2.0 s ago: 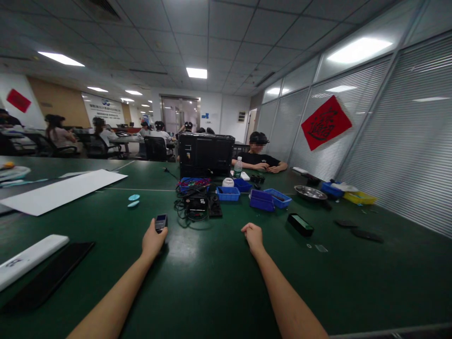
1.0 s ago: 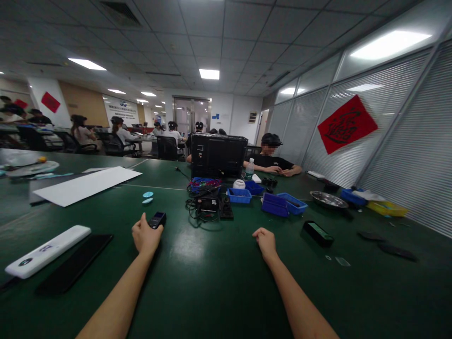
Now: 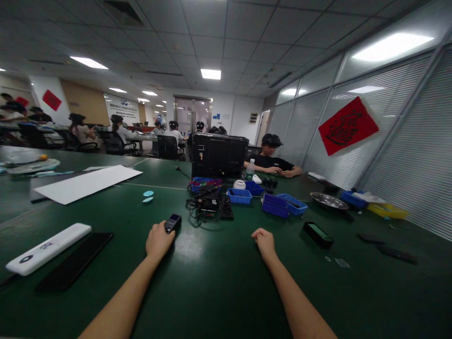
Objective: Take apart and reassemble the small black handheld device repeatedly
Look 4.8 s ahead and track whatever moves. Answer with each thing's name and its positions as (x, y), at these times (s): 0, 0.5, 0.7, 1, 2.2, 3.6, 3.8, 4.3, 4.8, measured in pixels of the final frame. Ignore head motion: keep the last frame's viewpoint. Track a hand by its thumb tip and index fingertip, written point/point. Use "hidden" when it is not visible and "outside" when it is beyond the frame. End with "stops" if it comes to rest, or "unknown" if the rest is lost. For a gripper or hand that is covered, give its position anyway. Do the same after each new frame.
black handheld device casing: (172, 224) (204, 232) (222, 237) (238, 237) (280, 231) (255, 239) stops
left hand: (173, 230)/(167, 223) (204, 241)/(198, 227) (224, 247)/(217, 228) (235, 255)/(233, 233) (228, 250)/(229, 235) (255, 254)/(259, 249) (255, 255)/(258, 253) (255, 254)/(261, 246) (253, 248)/(253, 246)
right hand: (258, 237)/(253, 237) (254, 237)/(249, 238) (253, 237)/(247, 238) (251, 233)/(245, 232) (280, 234)/(289, 229) (282, 230)/(279, 230) (288, 228)/(292, 232) (284, 237)/(290, 233) (284, 237)/(288, 240)

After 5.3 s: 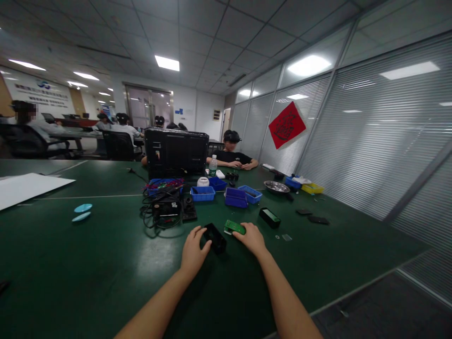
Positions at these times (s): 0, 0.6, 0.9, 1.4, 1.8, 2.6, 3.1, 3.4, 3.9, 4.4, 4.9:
black handheld device casing: (215, 238) (221, 243) (225, 247) (226, 249) (223, 248) (222, 250) (222, 250) (221, 250) (221, 250) (222, 249) (221, 244)
green circuit board with small screen: (234, 228) (230, 230) (229, 230) (229, 229) (237, 223) (224, 240) stops
left hand: (208, 241)/(206, 229) (212, 250)/(211, 232) (215, 256)/(214, 240) (217, 260)/(219, 241) (215, 256)/(215, 238) (215, 256)/(214, 238) (215, 255)/(214, 238) (215, 255)/(214, 237) (215, 254)/(213, 237) (215, 255)/(215, 239) (212, 251)/(211, 233)
right hand: (235, 232)/(241, 225) (233, 238)/(232, 226) (236, 236)/(234, 226) (234, 234)/(234, 224) (239, 228)/(241, 222) (232, 246)/(228, 235) (232, 246)/(228, 235) (232, 246)/(229, 235) (232, 247)/(229, 236) (232, 249)/(229, 239) (228, 251)/(223, 236)

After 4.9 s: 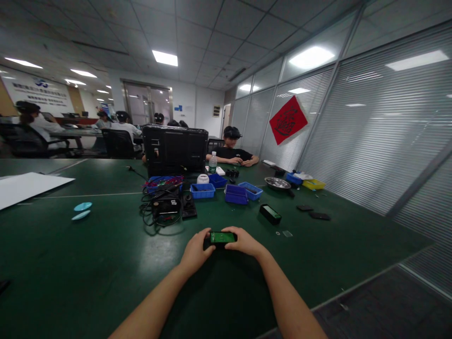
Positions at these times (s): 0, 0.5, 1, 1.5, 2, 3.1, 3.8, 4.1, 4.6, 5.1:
black handheld device casing: (221, 241) (239, 224) (228, 226) (223, 227) (223, 234) (204, 232) stops
green circuit board with small screen: (222, 237) (240, 222) (226, 230) hidden hidden hidden hidden hidden hidden hidden
left hand: (212, 248)/(210, 230) (209, 244)/(209, 230) (209, 244)/(209, 230) (209, 244)/(210, 231) (201, 238)/(203, 227) (207, 238)/(200, 222) (207, 243)/(202, 223) stops
right hand: (227, 248)/(222, 233) (239, 225)/(244, 223) (228, 235)/(233, 221) (227, 234)/(225, 221) (235, 223)/(230, 222) (221, 230)/(217, 227) (222, 233)/(218, 232) (227, 230)/(223, 229) (232, 230)/(228, 229) (224, 234)/(219, 225)

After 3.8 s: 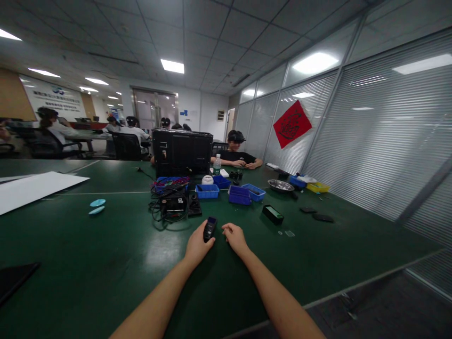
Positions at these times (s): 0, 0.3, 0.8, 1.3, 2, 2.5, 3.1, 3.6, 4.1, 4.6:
black handheld device casing: (210, 230) (210, 229) (212, 231) (211, 230) (209, 232) (210, 231) (205, 229) (151, 250) (113, 242) (116, 240)
left hand: (212, 239)/(207, 221) (212, 239)/(206, 220) (213, 240)/(207, 223) (213, 242)/(205, 222) (210, 242)/(204, 224) (211, 241)/(205, 224) (202, 239)/(201, 228) (147, 267)/(146, 239) (114, 252)/(100, 233) (121, 234)/(117, 221)
right hand: (226, 230)/(222, 229) (231, 228)/(227, 227) (236, 227)/(232, 227) (228, 231)/(223, 223) (221, 236)/(215, 225) (221, 237)/(216, 227) (223, 236)/(220, 228) (221, 236)/(218, 229) (217, 237)/(214, 235) (211, 223)/(209, 224)

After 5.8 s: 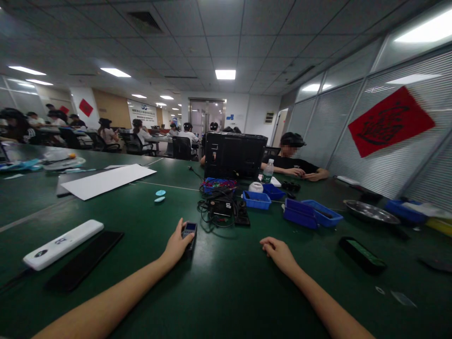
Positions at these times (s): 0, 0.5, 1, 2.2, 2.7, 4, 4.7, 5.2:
black handheld device casing: (189, 238) (238, 246) (257, 247) (290, 237) (292, 243) (308, 226) (272, 249) (268, 256)
left hand: (192, 232)/(182, 218) (238, 238)/(232, 229) (249, 262)/(252, 241) (250, 256)/(247, 236) (250, 257)/(249, 237) (252, 259)/(250, 239) (270, 265)/(275, 248) (258, 261)/(259, 236)
right hand: (266, 245)/(260, 245) (267, 245)/(262, 244) (259, 253)/(262, 235) (290, 242)/(299, 230) (296, 234)/(298, 231) (306, 230)/(312, 224) (279, 237)/(276, 242) (281, 242)/(277, 236)

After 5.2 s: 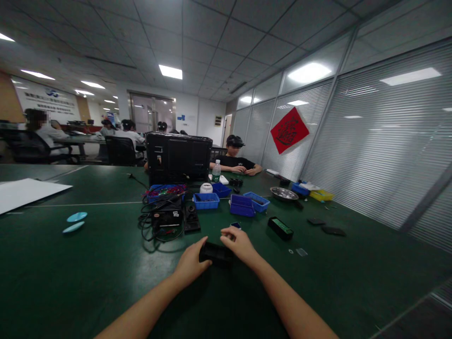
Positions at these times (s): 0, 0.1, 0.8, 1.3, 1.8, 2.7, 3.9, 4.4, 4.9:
black handheld device casing: (215, 254) (217, 255) (219, 259) (219, 259) (218, 255) (217, 259) (214, 249) (214, 245) (212, 243)
green circuit board with small screen: (237, 228) (237, 235) (236, 230) (231, 238) (233, 236) (219, 246) (215, 246) (211, 246) hidden
left hand: (207, 263)/(207, 237) (207, 264)/(208, 241) (209, 269)/(212, 247) (209, 269)/(212, 247) (208, 266)/(209, 246) (209, 266)/(208, 247) (203, 254)/(203, 251) (203, 257)/(208, 246) (196, 250)/(201, 244)
right hand: (224, 238)/(222, 233) (237, 225)/(236, 224) (238, 229)/(242, 222) (233, 240)/(235, 229) (237, 241)/(237, 233) (228, 253)/(224, 242) (215, 257)/(222, 247) (211, 257)/(214, 242) (219, 254)/(214, 235)

